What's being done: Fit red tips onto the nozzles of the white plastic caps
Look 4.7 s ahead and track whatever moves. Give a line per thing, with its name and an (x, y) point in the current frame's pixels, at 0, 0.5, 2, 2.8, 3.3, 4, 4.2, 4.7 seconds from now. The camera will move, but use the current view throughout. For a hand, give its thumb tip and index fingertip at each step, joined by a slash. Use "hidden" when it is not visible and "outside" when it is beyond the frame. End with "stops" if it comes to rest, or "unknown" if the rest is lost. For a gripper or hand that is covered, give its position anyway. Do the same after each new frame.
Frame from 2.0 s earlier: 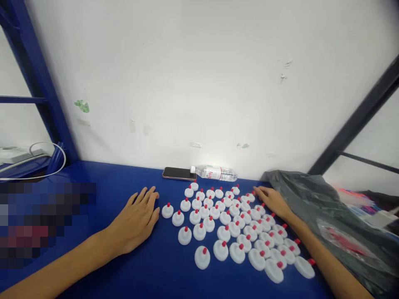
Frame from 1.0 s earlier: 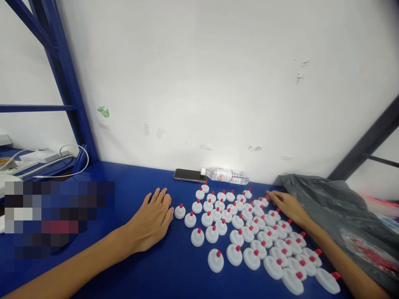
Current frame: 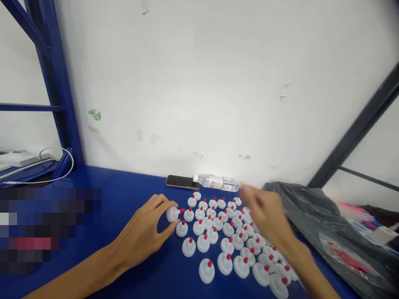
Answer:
white plastic cap: (173, 214) (159, 192) (162, 205) (163, 209) stops
white plastic cap: hidden hidden hidden (177, 229) (179, 242) (167, 226) (164, 228) (161, 226)
small red tip: (181, 211) (166, 186) hidden hidden hidden (185, 224) stops
small red tip: hidden hidden hidden hidden hidden (192, 221) (188, 229) (188, 229)
left hand: (177, 218)/(179, 208) (165, 196)/(165, 187) (167, 208)/(168, 204) (185, 232)/(181, 231) (193, 254)/(186, 258) (181, 222)/(177, 235) (173, 224)/(172, 233) (170, 225)/(175, 220)
right hand: (245, 188)/(253, 210) (142, 258)/(151, 223) (181, 232)/(182, 229) (183, 218)/(187, 232) (187, 232)/(195, 249) (191, 223)/(193, 224) (198, 213)/(205, 222) (205, 215)/(215, 229)

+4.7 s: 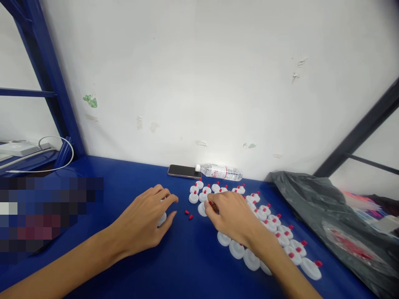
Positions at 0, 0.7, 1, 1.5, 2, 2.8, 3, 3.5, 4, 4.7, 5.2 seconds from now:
white plastic cap: (203, 209) (176, 234) (176, 259) (164, 234) (152, 225) stops
white plastic cap: hidden hidden (210, 203) (211, 204) (199, 207) (181, 248) (179, 244) (172, 239) (166, 235) stops
white plastic cap: hidden hidden hidden hidden hidden hidden hidden (206, 202) (179, 218) (163, 191) (152, 189)
small red tip: hidden hidden hidden hidden hidden hidden hidden hidden (190, 212) (183, 217) (178, 220)
left hand: (173, 213)/(177, 208) (189, 242)/(179, 246) (191, 249)/(185, 254) (170, 231)/(170, 235) (180, 224)/(185, 207) (189, 250)/(190, 259) (185, 238)/(189, 248) (173, 226)/(185, 227) (187, 223)/(190, 211) (173, 187)/(171, 201) (159, 185)/(159, 188)
right hand: (208, 204)/(218, 217) (189, 214)/(201, 244) (214, 195)/(227, 212) (212, 192)/(219, 203) (205, 198)/(213, 212) (207, 198)/(209, 207) (201, 205)/(199, 205) (207, 197)/(205, 197) (185, 219)/(188, 222) (219, 183)/(220, 200) (201, 199)/(192, 193)

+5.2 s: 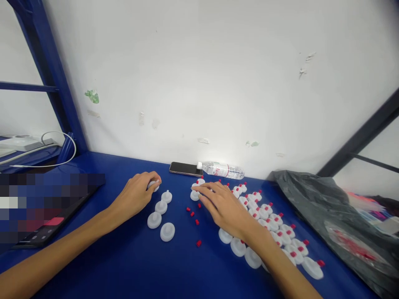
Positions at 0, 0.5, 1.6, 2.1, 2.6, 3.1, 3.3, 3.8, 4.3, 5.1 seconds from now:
white plastic cap: (195, 195) (197, 197) (159, 175) (143, 195) (143, 199) (143, 203) stops
white plastic cap: hidden hidden (195, 187) (195, 187) (192, 181) (153, 178) (148, 175) (139, 190) (139, 191) (141, 193)
white plastic cap: hidden hidden hidden hidden hidden (209, 188) (208, 188) (207, 188) (180, 189) (128, 228)
left hand: (160, 182)/(161, 184) (172, 191)/(174, 183) (166, 173)/(166, 184) (149, 190)/(148, 194) (169, 186)/(166, 179) (166, 179)/(164, 187) (158, 171)/(157, 174) (148, 185)/(146, 179) (175, 192)/(175, 173) (150, 223)/(146, 229)
right hand: (203, 197)/(193, 190) (200, 193)/(193, 190) (217, 183)/(212, 187) (207, 182)/(208, 191) (189, 177)/(197, 185) (211, 162)/(213, 183) (186, 195)/(194, 201) (207, 184)/(210, 176) (186, 175)/(190, 188) (195, 164)/(205, 185)

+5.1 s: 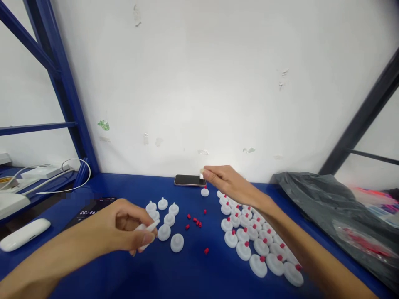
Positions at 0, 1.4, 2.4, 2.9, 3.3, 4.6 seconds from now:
white plastic cap: (204, 192) (199, 194) (142, 242) (149, 252) (151, 251) hidden
white plastic cap: (231, 238) (231, 238) (231, 238) (231, 238) (224, 233) (159, 258)
left hand: (162, 231)/(159, 238) (153, 212)/(150, 209) (155, 235)/(150, 245) (151, 245)/(152, 253) (171, 233)/(169, 234) (176, 253)/(168, 257)
right hand: (196, 176)/(206, 193) (197, 193)/(199, 192) (199, 193)/(205, 198) (210, 206)/(220, 207) (227, 230)/(239, 231) (197, 203)/(203, 206)

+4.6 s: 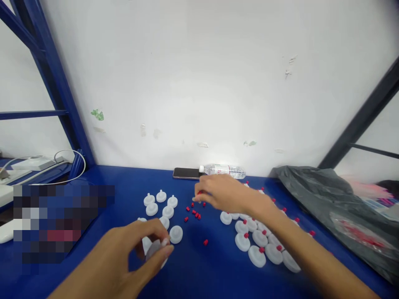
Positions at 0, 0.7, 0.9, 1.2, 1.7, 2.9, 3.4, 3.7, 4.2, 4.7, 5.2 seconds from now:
white plastic cap: (156, 252) (171, 238) (166, 242) hidden hidden hidden hidden hidden hidden hidden hidden
white plastic cap: (226, 218) (226, 218) (227, 217) (199, 215) hidden (174, 227) (167, 237) (163, 243) stops
white plastic cap: hidden hidden hidden hidden (227, 201) (218, 202) (180, 239) (137, 206) (152, 214) (162, 219) (162, 225)
left hand: (174, 247)/(166, 251) (169, 233)/(176, 236) (161, 231)/(168, 234) (192, 228)/(186, 208) unknown
right hand: (197, 196)/(202, 199) (228, 210)/(229, 207) (233, 221)/(237, 217) (206, 211)/(219, 218) (214, 180)/(216, 185) (219, 198)/(233, 209) (192, 227)/(208, 236) (203, 194)/(211, 197) (202, 195)/(202, 197) (200, 199)/(201, 202) (214, 200)/(213, 203)

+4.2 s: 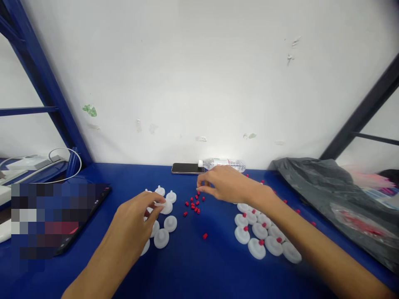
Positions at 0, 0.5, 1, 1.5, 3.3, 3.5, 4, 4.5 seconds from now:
white plastic cap: (148, 210) (160, 215) (160, 221) hidden hidden hidden hidden hidden
white plastic cap: (242, 234) (242, 234) (242, 234) (242, 234) hidden (188, 242) (167, 233) hidden
white plastic cap: hidden hidden hidden hidden hidden hidden (224, 193) (189, 212)
right hand: (200, 190)/(201, 192) (198, 193)/(199, 197) (213, 194)/(212, 197) (251, 234)/(253, 233) (212, 202)/(213, 202) (210, 200)/(210, 197) (223, 192)/(227, 186) (194, 205)/(209, 213)

